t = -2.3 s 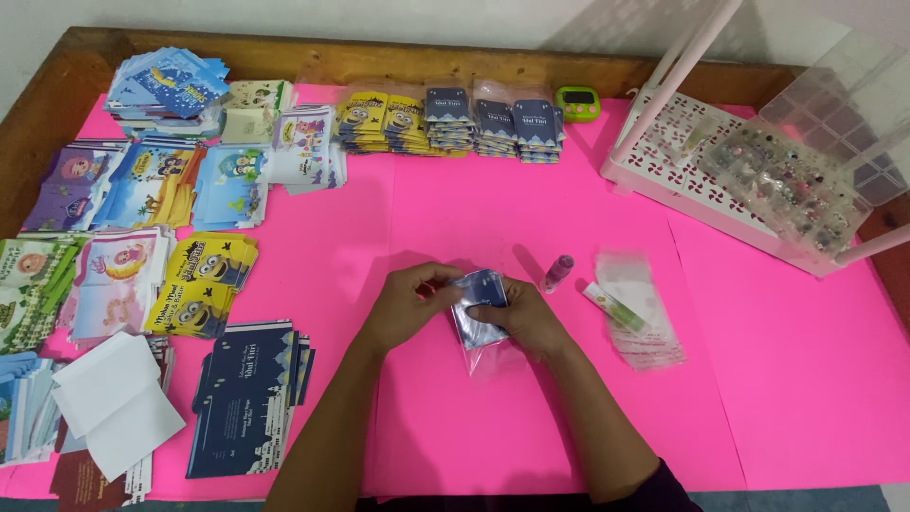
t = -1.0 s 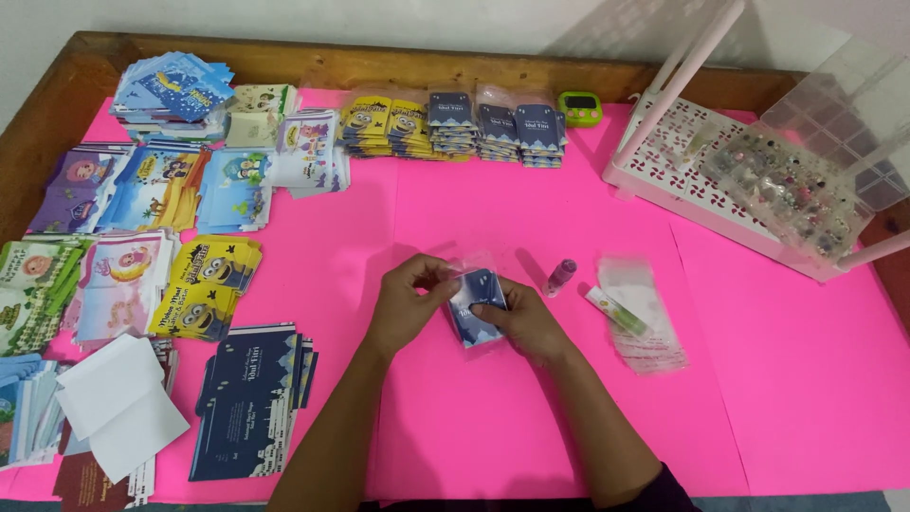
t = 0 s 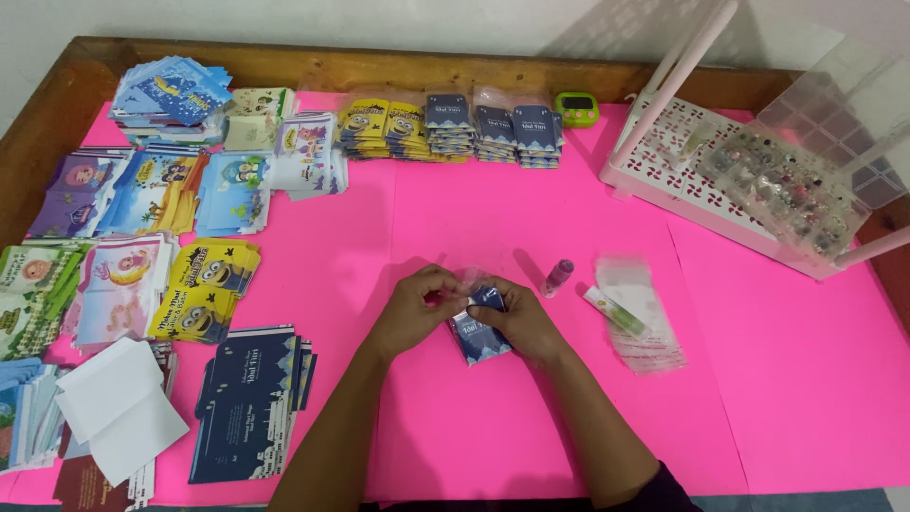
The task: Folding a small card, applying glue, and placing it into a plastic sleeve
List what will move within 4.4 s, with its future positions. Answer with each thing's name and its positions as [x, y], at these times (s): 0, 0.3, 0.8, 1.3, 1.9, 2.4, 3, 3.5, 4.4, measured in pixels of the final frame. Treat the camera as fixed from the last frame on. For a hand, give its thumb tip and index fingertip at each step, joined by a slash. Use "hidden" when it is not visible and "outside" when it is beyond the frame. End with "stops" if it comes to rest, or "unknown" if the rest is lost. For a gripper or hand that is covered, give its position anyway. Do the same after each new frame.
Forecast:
navy cards in clear plastic sleeve: [479, 324] [480, 321] [471, 305] [468, 311] [464, 306] [460, 307] [460, 283] [460, 289] [469, 259]
left hand: [466, 305]/[464, 292] [464, 301]/[460, 285] [450, 284]/[448, 273] [459, 287]/[460, 274] [453, 282]/[457, 260] [448, 281]/[453, 262] [436, 265]/[427, 239] [438, 264]/[439, 257] [419, 254]/[431, 240]
right hand: [465, 316]/[464, 294] [465, 315]/[464, 291] [461, 310]/[462, 293] [460, 315]/[457, 298] [464, 310]/[465, 289] [471, 312]/[472, 293] [474, 297]/[474, 287] [472, 294]/[471, 289] [492, 284]/[493, 276]

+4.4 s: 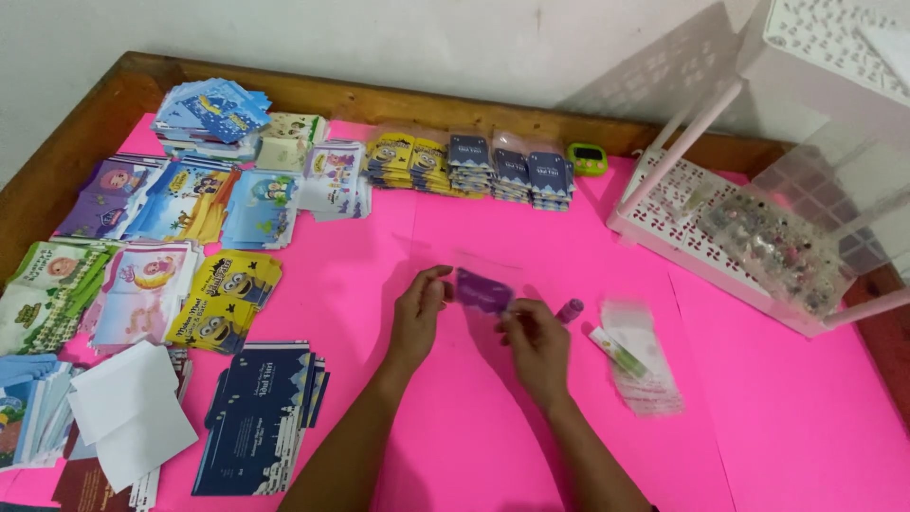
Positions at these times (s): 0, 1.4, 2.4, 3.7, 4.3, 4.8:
navy cards in clear plastic sleeve: [483, 292] [549, 174] stops
navy envelope card with white back: [253, 421] [253, 421] [261, 419] [485, 312] [452, 304] [458, 308]
left hand: [438, 283]/[449, 271] [447, 289]/[456, 280] [461, 309]/[468, 296] [406, 277]/[417, 261] [438, 305]/[432, 269] [437, 312]/[436, 274]
right hand: [506, 317]/[508, 310] [577, 176]/[586, 155] [294, 374]/[303, 345] [502, 308]/[500, 316] [554, 299]/[589, 284] [550, 334]/[558, 316]

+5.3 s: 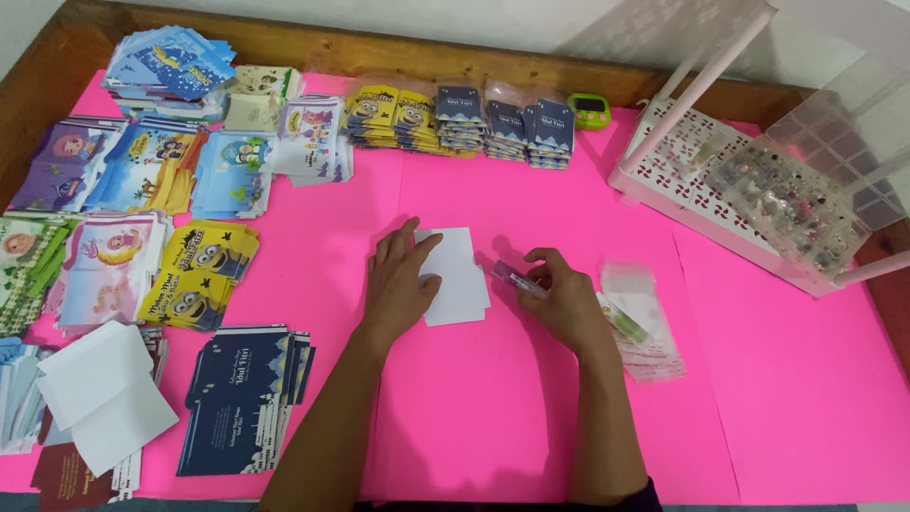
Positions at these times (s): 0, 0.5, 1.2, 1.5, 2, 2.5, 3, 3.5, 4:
purple glue stick: [522, 283] [511, 264] [502, 268] [495, 269] [501, 287] [502, 295] [455, 305] [447, 310] [478, 308]
left hand: [433, 277]/[437, 239] [434, 279]/[444, 253] [437, 282]/[448, 260] stops
right hand: [517, 299]/[526, 264] [512, 275]/[524, 247] [494, 279]/[513, 252] [488, 280]/[500, 252] [494, 306]/[499, 280] [494, 317]/[497, 293] [444, 323]/[445, 295] [441, 328]/[436, 296] [474, 326]/[465, 297]

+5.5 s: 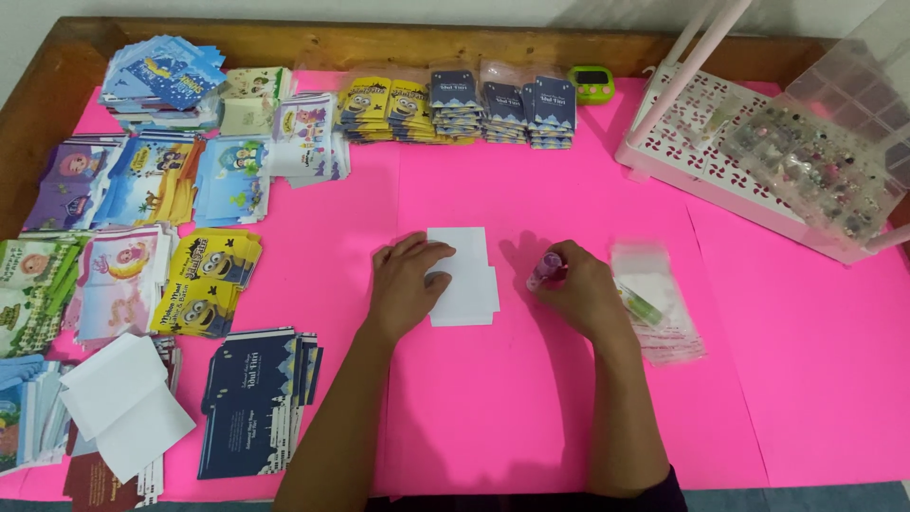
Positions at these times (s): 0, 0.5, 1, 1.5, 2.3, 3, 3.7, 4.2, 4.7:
navy envelope card with white back: [461, 276] [460, 278] [459, 277] [458, 270] [458, 275] [458, 278] [442, 275] [430, 267] [421, 271]
left hand: [444, 277]/[452, 254] [446, 270]/[446, 243] [449, 271]/[445, 243] [455, 322]/[461, 296] [452, 329]/[452, 309] [442, 276]/[441, 243] [411, 264]/[427, 233] [393, 264]/[388, 237] [393, 259]/[383, 238]
right hand: [541, 293]/[544, 270] [494, 329]/[493, 325] [465, 327]/[457, 304] [464, 319]/[460, 311] [475, 328]/[466, 315] [485, 285]/[476, 261] [475, 283]/[490, 248] [458, 301]/[455, 266] [447, 326]/[439, 274]

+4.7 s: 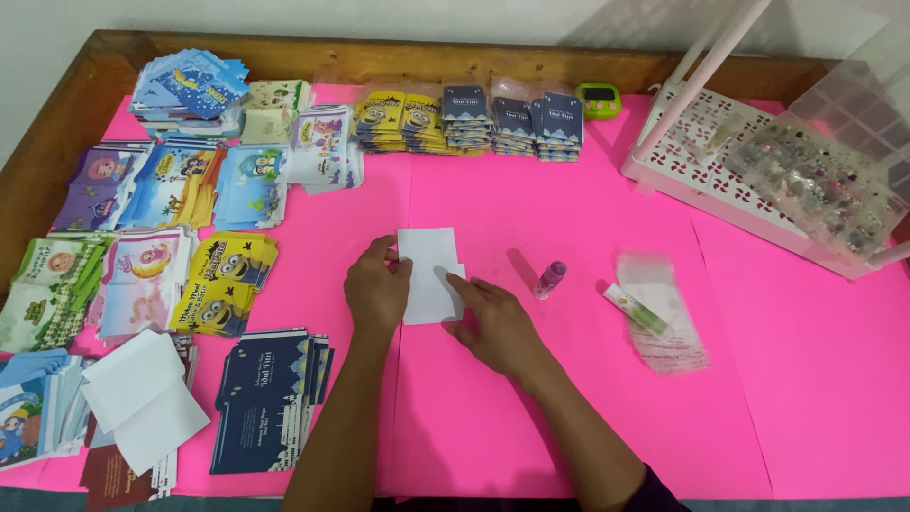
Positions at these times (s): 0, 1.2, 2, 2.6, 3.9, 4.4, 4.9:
navy envelope card with white back: [429, 274] [466, 262] [466, 260] [467, 259] [466, 260] [477, 288] [471, 283]
left hand: [402, 263]/[393, 242] [457, 317]/[467, 286] [447, 298]/[455, 276] [444, 299]/[449, 269] [434, 296]/[445, 274] [431, 270]/[435, 254] [438, 280]/[444, 262]
right hand: [453, 329]/[447, 278] [479, 310]/[473, 306] [487, 301]/[476, 297] [492, 298]/[475, 303] [500, 322]/[488, 313] [458, 326]/[441, 309] [464, 324]/[462, 297]

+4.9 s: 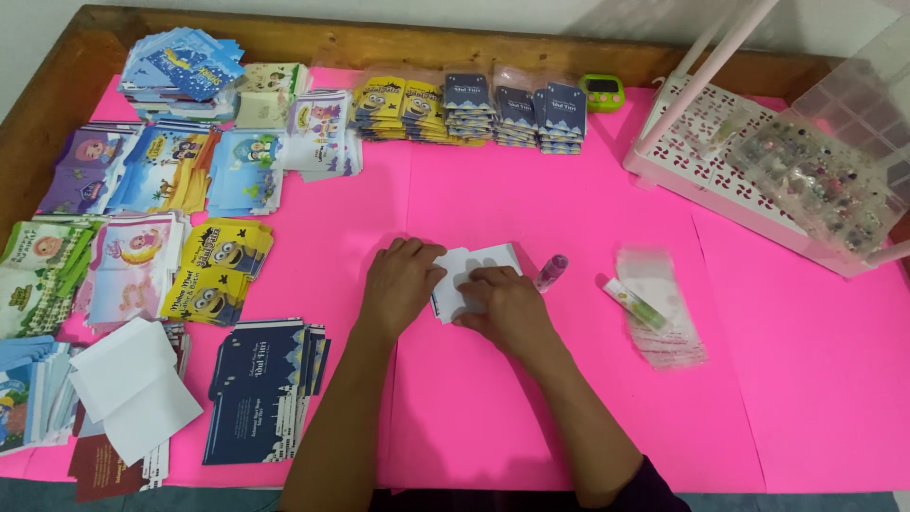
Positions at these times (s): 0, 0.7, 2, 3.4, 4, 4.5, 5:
navy envelope card with white back: [471, 276] [478, 265] [474, 267] [474, 264] [476, 266] [459, 300] [456, 291]
left hand: [438, 273]/[444, 254] [443, 310]/[446, 295] [436, 292]/[448, 268] [457, 293]/[436, 253] [432, 283]/[431, 258] [416, 266]/[420, 260] [435, 278]/[446, 258]
right hand: [463, 317]/[462, 290] [459, 299]/[468, 283] [471, 291]/[482, 293] [475, 295]/[475, 279] [488, 295]/[473, 278] [476, 295]/[473, 268] [456, 298]/[469, 257]

